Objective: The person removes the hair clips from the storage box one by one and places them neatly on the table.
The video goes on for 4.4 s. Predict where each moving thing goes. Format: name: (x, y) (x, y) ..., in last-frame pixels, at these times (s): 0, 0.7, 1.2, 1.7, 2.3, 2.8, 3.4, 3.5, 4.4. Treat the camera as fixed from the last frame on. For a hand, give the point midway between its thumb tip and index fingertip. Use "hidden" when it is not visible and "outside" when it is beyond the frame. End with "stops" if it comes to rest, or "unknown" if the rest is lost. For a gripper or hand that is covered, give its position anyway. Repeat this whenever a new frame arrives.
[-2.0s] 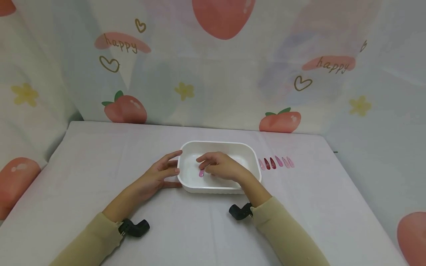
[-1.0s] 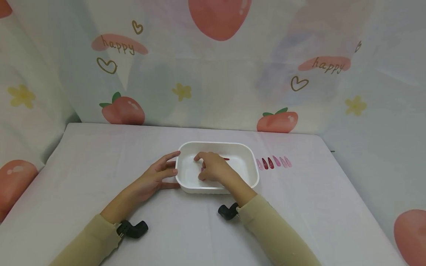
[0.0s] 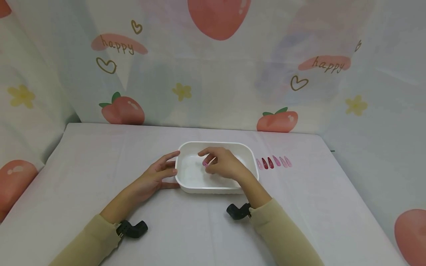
purple-pink hair clip: (205, 163) (223, 155) (246, 146) (274, 144) (293, 150) (294, 157) (292, 159) (292, 160) hidden
right hand: (211, 162) (227, 155) (250, 146) (278, 142) (298, 147) (299, 153) (299, 154) (299, 154) (275, 140)

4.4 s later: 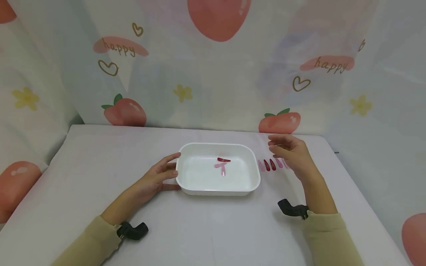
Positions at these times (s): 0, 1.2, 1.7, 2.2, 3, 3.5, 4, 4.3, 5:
light pink hair clip: (223, 171) (223, 171) (223, 171) (224, 168) (223, 165) (222, 158) (243, 143) (263, 137) (283, 139)
right hand: (276, 141) (224, 155) (227, 162) (227, 169) (226, 166) (226, 158) (247, 142) (268, 136) (288, 136)

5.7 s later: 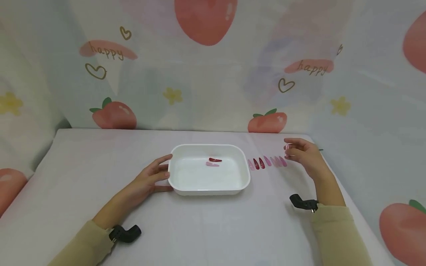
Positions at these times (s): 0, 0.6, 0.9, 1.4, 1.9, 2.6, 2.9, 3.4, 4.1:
light pink hair clip: (287, 147) (289, 151) (288, 157) (287, 159) stops
right hand: (292, 145) (294, 149) (292, 153) (291, 155) (288, 151) (254, 145) (238, 148) (217, 154) (214, 164)

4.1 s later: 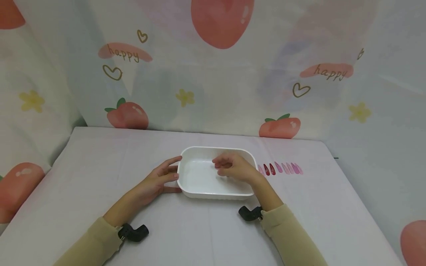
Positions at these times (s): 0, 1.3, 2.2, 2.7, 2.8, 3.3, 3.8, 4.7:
light pink hair clip: (218, 166) (220, 165) (223, 154) (232, 149) (236, 148) (264, 149) (294, 149) (305, 161)
right hand: (223, 167) (227, 167) (229, 152) (237, 148) (241, 147) (269, 147) (298, 147) (309, 159)

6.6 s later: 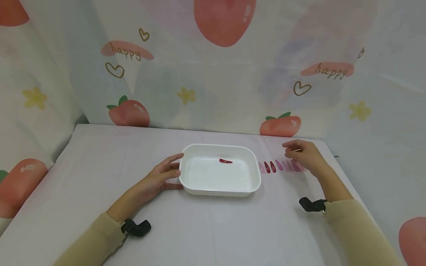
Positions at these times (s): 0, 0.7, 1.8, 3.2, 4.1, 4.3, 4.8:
right hand: (290, 148) (255, 143) (230, 154) (229, 168) (233, 165) (232, 164) (235, 159)

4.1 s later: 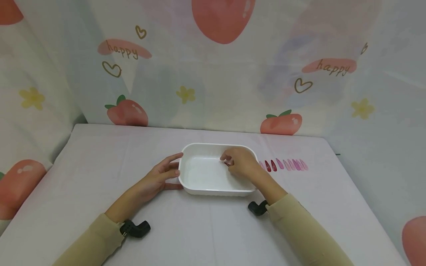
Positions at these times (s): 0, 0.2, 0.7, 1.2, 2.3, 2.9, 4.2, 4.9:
red hair clip: (226, 163) (226, 164) (228, 160) (237, 154) (266, 146) (268, 149) (269, 152) (268, 153)
right hand: (233, 164) (232, 164) (235, 158) (244, 151) (271, 143) (274, 145) (275, 148) (275, 149)

